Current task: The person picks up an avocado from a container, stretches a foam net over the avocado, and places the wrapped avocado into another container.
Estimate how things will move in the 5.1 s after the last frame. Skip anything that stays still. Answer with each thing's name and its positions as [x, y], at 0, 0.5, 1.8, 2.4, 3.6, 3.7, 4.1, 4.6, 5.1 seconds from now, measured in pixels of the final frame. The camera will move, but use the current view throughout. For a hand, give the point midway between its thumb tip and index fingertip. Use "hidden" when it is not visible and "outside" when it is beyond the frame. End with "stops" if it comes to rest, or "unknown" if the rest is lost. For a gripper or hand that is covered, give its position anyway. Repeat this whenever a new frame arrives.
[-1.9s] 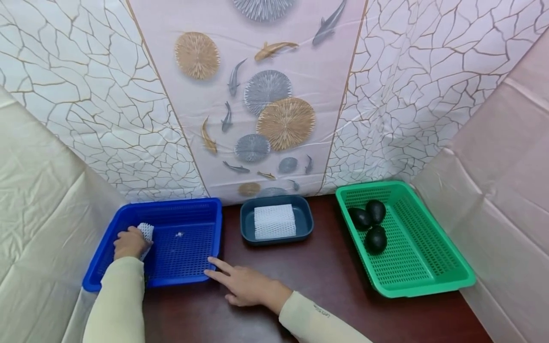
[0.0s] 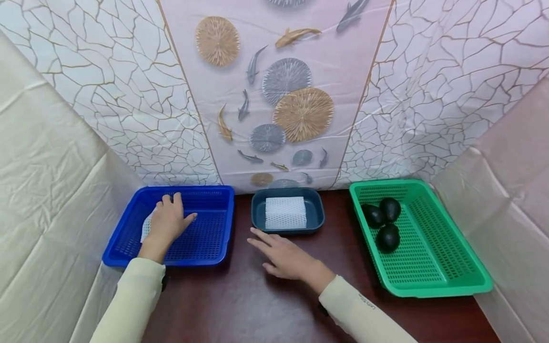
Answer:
dark avocado: [388, 238] [388, 238] [388, 238] [388, 238] [388, 239] [387, 239] [388, 239] [394, 235] [393, 224]
left hand: [192, 205] [218, 208] [275, 233] [279, 232] [276, 229] stops
right hand: [261, 250] [295, 237] [367, 219] [392, 220] [394, 226] [394, 227] [391, 226] [394, 227] [393, 223]

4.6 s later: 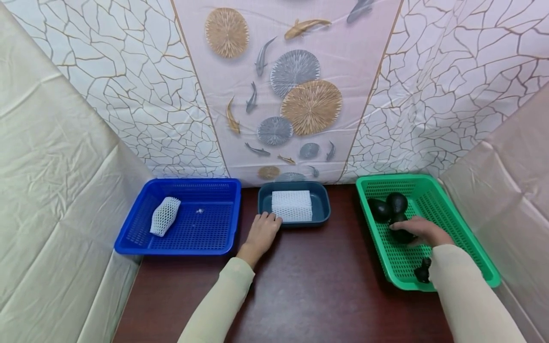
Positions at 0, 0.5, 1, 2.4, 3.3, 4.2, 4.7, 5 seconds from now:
dark avocado: [401, 230] [401, 219] [390, 207] [329, 237] [325, 252] stops
right hand: [402, 223] [400, 218] [389, 206] [331, 235] [328, 249] [328, 250] [328, 248] [328, 246]

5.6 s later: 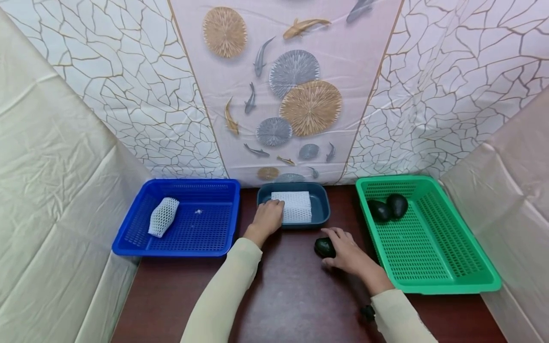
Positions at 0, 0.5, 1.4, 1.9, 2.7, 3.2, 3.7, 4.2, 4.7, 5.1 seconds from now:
white foam net: [294, 215] [294, 216] [293, 215] [299, 207] [306, 215] [307, 220] [312, 218] [306, 226] [304, 227] [311, 225]
left hand: [287, 208] [284, 210] [285, 207] [288, 205] [297, 213] [301, 215] [315, 212] [308, 206] [306, 205] [311, 211]
right hand: [327, 243] [327, 231] [327, 218] [327, 208] [324, 209] [325, 214] [321, 219] [321, 225] [322, 231] [323, 226]

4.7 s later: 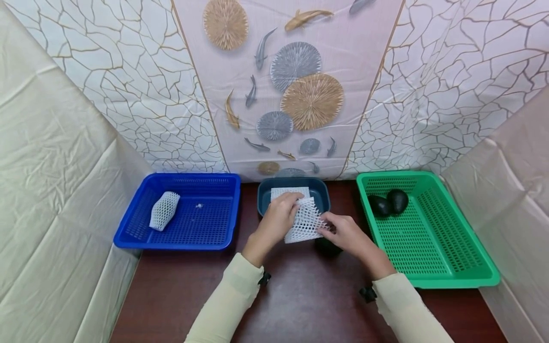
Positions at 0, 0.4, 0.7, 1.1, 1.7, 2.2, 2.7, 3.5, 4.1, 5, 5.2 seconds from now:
left hand: [307, 200] [312, 205] [314, 212] [309, 209] [308, 210] [316, 215] [319, 224] [306, 221] [302, 222] stops
right hand: [322, 226] [323, 221] [321, 219] [322, 220] [325, 226] [325, 222] [326, 224] [332, 230] [331, 238] [333, 238] [333, 234]

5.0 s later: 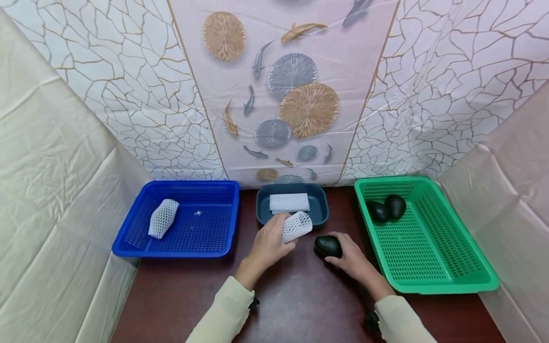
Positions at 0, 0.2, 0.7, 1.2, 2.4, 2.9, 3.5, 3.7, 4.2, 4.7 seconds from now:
dark avocado: [328, 247] [328, 243] [331, 230] [328, 223] [313, 228] [313, 229] [311, 230] [311, 232] [309, 235] [305, 234]
white foam net: [296, 227] [295, 225] [294, 225] [294, 224] [299, 231] [302, 231] [304, 233] stops
left hand: [298, 226] [298, 226] [296, 225] [295, 225] [302, 228] [310, 232] [315, 232] [315, 232] [315, 231] [307, 236]
right hand: [332, 244] [332, 240] [336, 229] [331, 221] [319, 227] [318, 228] [315, 229] [314, 230] [314, 233] [320, 230]

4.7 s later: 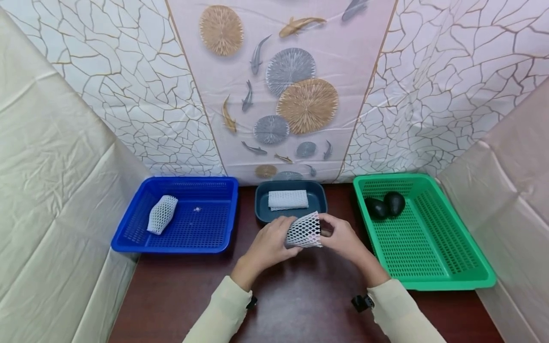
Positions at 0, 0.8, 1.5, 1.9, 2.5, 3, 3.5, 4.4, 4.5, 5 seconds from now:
dark avocado: [303, 231] [303, 234] [288, 224] [268, 217] [236, 209] [213, 200] [204, 197] [188, 206] [188, 207] [182, 206]
white foam net: [304, 232] [305, 234] [291, 224] [271, 217] [239, 208] [216, 199] [206, 195] [191, 204] [190, 205] [185, 205]
left hand: [305, 232] [310, 232] [294, 223] [275, 213] [244, 206] [220, 201] [209, 197] [195, 207] [194, 209] [189, 209]
right hand: [318, 226] [311, 231] [312, 223] [301, 229] [269, 240] [249, 249] [234, 256] stops

